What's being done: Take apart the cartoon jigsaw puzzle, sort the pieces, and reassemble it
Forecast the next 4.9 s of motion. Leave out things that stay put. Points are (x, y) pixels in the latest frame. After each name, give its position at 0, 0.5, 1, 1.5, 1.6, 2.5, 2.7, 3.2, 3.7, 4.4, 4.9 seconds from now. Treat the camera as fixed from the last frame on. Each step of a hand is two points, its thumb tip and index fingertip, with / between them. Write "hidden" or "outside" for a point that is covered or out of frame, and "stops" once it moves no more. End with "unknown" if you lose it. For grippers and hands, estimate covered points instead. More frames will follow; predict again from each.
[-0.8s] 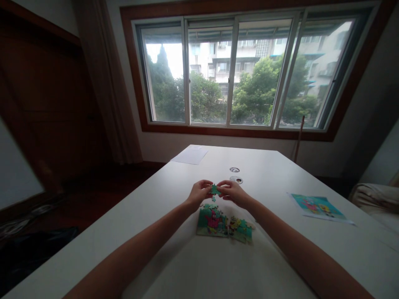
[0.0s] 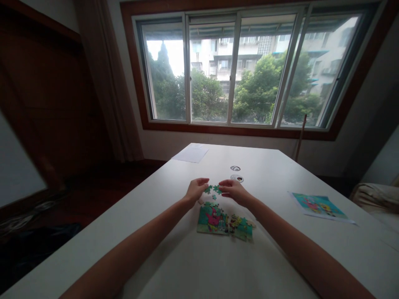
left hand: (208, 179)/(209, 178) (218, 183)/(215, 184) (214, 183)/(215, 185) (206, 186)/(206, 185) (203, 187)/(203, 185) (205, 196)/(202, 197) (203, 199)/(206, 195) (205, 194)/(205, 194) (220, 210)/(221, 206) (244, 218)/(239, 217) (228, 188)/(224, 193)
right hand: (218, 189)/(219, 185) (219, 184)/(218, 181) (219, 184)/(217, 181) (222, 192)/(221, 192) (229, 196)/(229, 194) (233, 199)/(231, 197) (248, 233)/(242, 217) (250, 225)/(243, 218) (254, 245)/(243, 218) (241, 211)/(244, 210) (228, 184)/(227, 187)

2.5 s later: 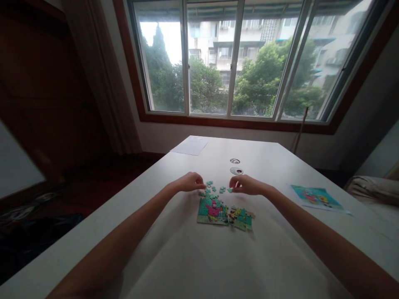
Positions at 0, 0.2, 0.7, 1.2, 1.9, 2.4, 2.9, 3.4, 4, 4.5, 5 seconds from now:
cartoon jigsaw puzzle pieces: (221, 212) (220, 212) (222, 212) (223, 212) (226, 205) (222, 204) (219, 203) stops
left hand: (205, 188)/(202, 189) (203, 191)/(205, 187) (205, 187)/(205, 186) (220, 202)/(222, 198) (245, 210)/(240, 208) (228, 180)/(225, 185) (216, 174)/(217, 176) (211, 175)/(211, 175) (219, 185)/(216, 186) (213, 178)/(213, 179) (213, 188)/(213, 185)
right hand: (233, 191)/(231, 189) (248, 224)/(242, 208) (250, 216)/(244, 210) (255, 236)/(243, 210) (242, 203)/(245, 202) (229, 177)/(228, 179) (221, 174)/(222, 175) (219, 178)/(218, 179) (217, 181)/(217, 183) stops

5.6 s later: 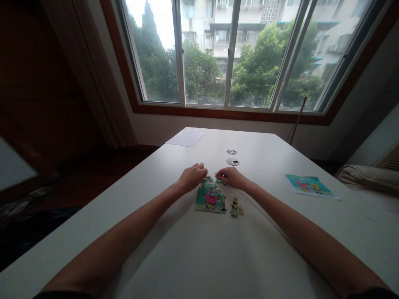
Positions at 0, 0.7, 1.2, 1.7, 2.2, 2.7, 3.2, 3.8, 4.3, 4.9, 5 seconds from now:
cartoon jigsaw puzzle pieces: (213, 194) (212, 188) (214, 196) (213, 193) (212, 193) (212, 193) (210, 204) (207, 206) (207, 208) (206, 207) (206, 201)
left hand: (204, 177)/(207, 178) (237, 214)/(233, 208) (228, 189)/(228, 189) (210, 174)/(210, 173) (210, 174)/(211, 175) (205, 179)/(202, 179) (203, 214)/(201, 197) (201, 199)/(201, 191) (205, 188)/(203, 190) (204, 200)/(201, 196) (205, 194)/(202, 192)
right hand: (219, 177)/(216, 178) (244, 209)/(242, 205) (234, 187)/(234, 188) (221, 177)/(222, 178) (218, 174)/(215, 173) (243, 212)/(240, 202) (224, 191)/(221, 188) (206, 193)/(207, 193) (208, 187)/(206, 185) (207, 209)/(207, 199) (206, 206)/(206, 200)

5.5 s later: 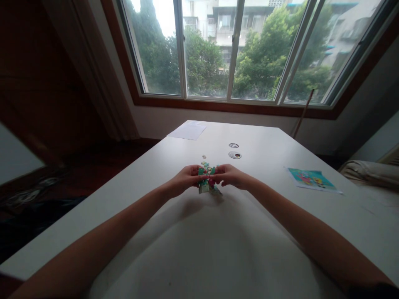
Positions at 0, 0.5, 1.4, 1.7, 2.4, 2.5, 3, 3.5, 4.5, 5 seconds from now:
cartoon jigsaw puzzle pieces: (208, 179) (208, 178) (209, 181) (209, 180) (208, 182) (208, 182) (208, 181) (209, 181) (217, 179) (214, 182)
left hand: (210, 177)/(208, 175) (204, 177)/(201, 174) (209, 180)/(208, 170) (205, 177)/(204, 169) (208, 174)/(206, 174) (207, 174)/(206, 173) (202, 180)/(202, 178) (195, 186)/(201, 186) (212, 173)/(210, 165) (222, 169)/(222, 167)
right hand: (209, 179)/(214, 180) (214, 169)/(217, 171) (209, 175)/(210, 173) (211, 171)/(212, 176) (210, 174)/(214, 178) (210, 174)/(214, 177) (214, 181)/(214, 174) (216, 196)/(214, 188) (231, 170)/(226, 165) (331, 181)/(319, 181)

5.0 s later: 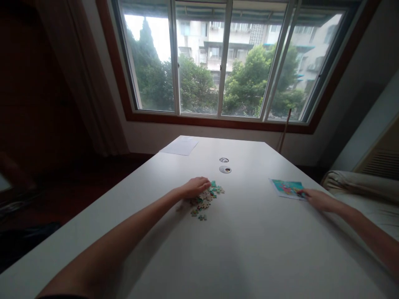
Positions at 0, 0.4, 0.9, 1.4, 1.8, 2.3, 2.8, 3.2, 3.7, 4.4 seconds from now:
cartoon jigsaw puzzle pieces: (203, 199) (192, 192) (182, 197) (175, 201) (169, 206) (170, 204) (153, 200) (157, 200) (164, 202) (164, 202)
cartoon reference picture sheet: (289, 189) (238, 176) (183, 170) (175, 174) (175, 174) (175, 174) (175, 174) (175, 174) (176, 174) (181, 174)
left hand: (210, 186)/(210, 184) (227, 200)/(228, 190) (195, 208)/(200, 197) (179, 229)/(183, 199) (171, 225)/(170, 190) (170, 221)/(168, 192) (156, 207)/(155, 191) (162, 210)/(155, 188) (170, 205)/(163, 186) (219, 204)/(215, 190)
right hand: (303, 193)/(295, 194) (253, 183)/(246, 181) (193, 174)/(190, 172) (187, 194)/(183, 184) (183, 225)/(180, 185) (177, 213)/(181, 187) (153, 210)/(155, 187) (160, 190)/(160, 180) (182, 179)/(180, 176) (245, 208)/(244, 192)

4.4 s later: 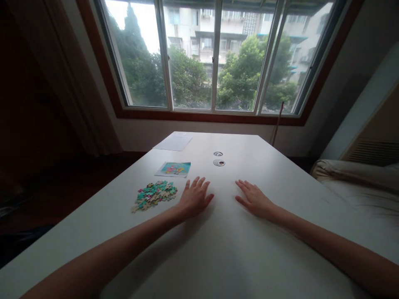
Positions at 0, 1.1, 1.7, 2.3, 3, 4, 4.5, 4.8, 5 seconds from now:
cartoon jigsaw puzzle pieces: (155, 195) (155, 195) (155, 195) (155, 195) (155, 195) (153, 193) (156, 196) (180, 203) (199, 209)

